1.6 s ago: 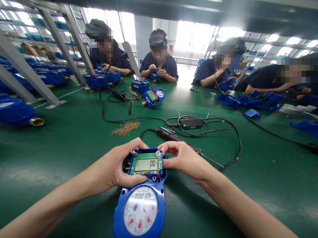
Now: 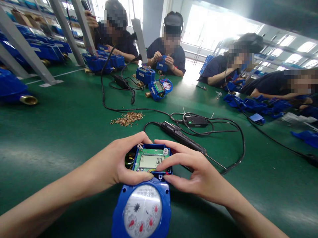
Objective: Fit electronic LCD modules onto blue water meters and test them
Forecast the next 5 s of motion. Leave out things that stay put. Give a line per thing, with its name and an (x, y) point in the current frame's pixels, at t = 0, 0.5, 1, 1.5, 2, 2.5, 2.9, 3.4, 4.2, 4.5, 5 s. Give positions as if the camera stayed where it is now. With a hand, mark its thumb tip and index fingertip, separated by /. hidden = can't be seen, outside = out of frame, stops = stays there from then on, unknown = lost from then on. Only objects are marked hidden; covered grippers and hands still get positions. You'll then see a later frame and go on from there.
left hand: (151, 173)/(152, 151) (152, 175)/(151, 153) (151, 174)/(152, 152) (147, 171)/(155, 147) (148, 172)/(153, 151) (154, 173)/(154, 150) (151, 173)/(151, 150) (153, 174)/(153, 147) (150, 173)/(155, 145) (151, 172)/(153, 148) (150, 169)/(154, 144)
right hand: (164, 179)/(156, 174) (167, 182)/(156, 168) (167, 182)/(153, 172) (168, 183)/(153, 170) (167, 183)/(151, 171) (168, 174)/(149, 173) (166, 178)/(151, 165) (171, 169)/(149, 170) (167, 173)/(149, 172) stops

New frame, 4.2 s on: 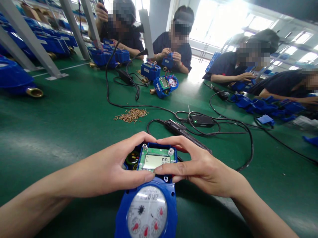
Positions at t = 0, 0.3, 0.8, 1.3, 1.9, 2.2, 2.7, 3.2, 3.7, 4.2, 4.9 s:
blue water meter with LCD module: (149, 188) (149, 187) (149, 186) (149, 187) (154, 184) (153, 180) (152, 178) (152, 181) (149, 181) (145, 170) (141, 178)
left hand: (155, 174)/(161, 144) (156, 173)/(158, 147) (155, 170)/(160, 143) (158, 171)/(158, 147) (153, 178)/(159, 146) (150, 176)/(155, 150) (149, 177)/(156, 150) (153, 179)/(160, 151) (144, 153)/(157, 133) (143, 196)/(153, 144) (141, 175)/(149, 148)
right hand: (173, 175)/(155, 173) (173, 178)/(154, 171) (173, 176)/(156, 171) (174, 175)/(155, 172) (178, 180)/(161, 171) (180, 181)/(165, 170) (178, 178)/(163, 150) (173, 176)/(162, 148) (165, 170)/(156, 146) (168, 176)/(159, 152) (162, 166)/(152, 149)

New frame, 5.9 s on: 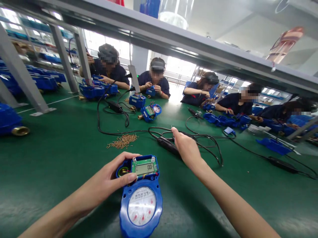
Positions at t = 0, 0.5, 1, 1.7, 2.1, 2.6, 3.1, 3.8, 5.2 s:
blue water meter with LCD module: (141, 190) (142, 187) (143, 183) (143, 185) (143, 186) (143, 187) (143, 187) (143, 185) (142, 191)
black corded electric screwdriver: (175, 150) (180, 141) (164, 115) (180, 102) (181, 106) (176, 109) (171, 106) (150, 94) (158, 110)
small brass screw: hidden hidden hidden (133, 138) (127, 148) (128, 149) (130, 147) (125, 144) (130, 164)
right hand: (177, 141)/(172, 135) (171, 130)/(174, 132) (159, 107)/(162, 110) (175, 93)/(177, 97) (181, 93)/(183, 97) (177, 92)/(181, 97) (172, 86)/(177, 94) (141, 58)/(157, 85) (172, 69)/(179, 85)

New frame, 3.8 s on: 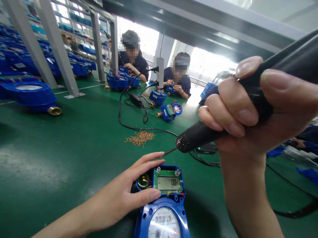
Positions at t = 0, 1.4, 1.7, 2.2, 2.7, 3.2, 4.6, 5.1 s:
blue water meter with LCD module: (162, 202) (161, 211) (161, 211) (162, 212) (163, 206) (161, 203) (161, 203) (163, 201)
black corded electric screwdriver: (258, 94) outside (299, 120) (274, 98) (261, 86) (177, 111) (226, 108) (215, 118)
small brass screw: hidden hidden hidden hidden hidden (141, 145) (140, 158) (131, 163)
left hand: (162, 191)/(167, 162) (163, 192)/(169, 162) (163, 191)/(168, 163) (163, 191)/(170, 164) (163, 193)/(168, 164) (141, 146)/(142, 149) (144, 159)/(150, 144) (154, 215)/(158, 160)

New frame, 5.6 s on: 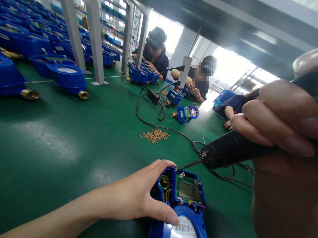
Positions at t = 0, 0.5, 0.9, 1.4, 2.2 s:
blue water meter with LCD module: (180, 208) (179, 208) (180, 215) (179, 217) (176, 217)
black corded electric screwdriver: (273, 124) (292, 108) (308, 94) (211, 171) (222, 178)
left hand: (178, 221)/(179, 168) (180, 217)/(178, 172) (180, 218)/(179, 173) (182, 196)/(180, 176) (178, 190)/(176, 170)

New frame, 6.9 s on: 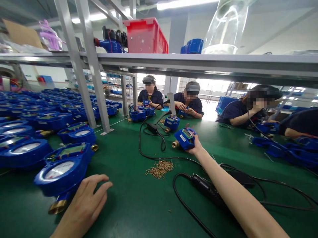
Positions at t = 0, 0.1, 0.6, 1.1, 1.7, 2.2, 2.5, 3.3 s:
blue water meter with LCD module: (185, 138) (190, 139) outside outside outside outside outside outside
left hand: (104, 190)/(112, 185) (104, 191)/(112, 186) outside/(144, 199) outside/(153, 233) outside (192, 230)/(191, 237) (193, 229)/outside (187, 226)/(187, 237)
right hand: (189, 134)/(185, 136) (194, 134)/(188, 137) (180, 214)/outside (204, 230)/(193, 217) outside/(207, 213) outside/(207, 214) outside/(204, 221) outside/(207, 216)

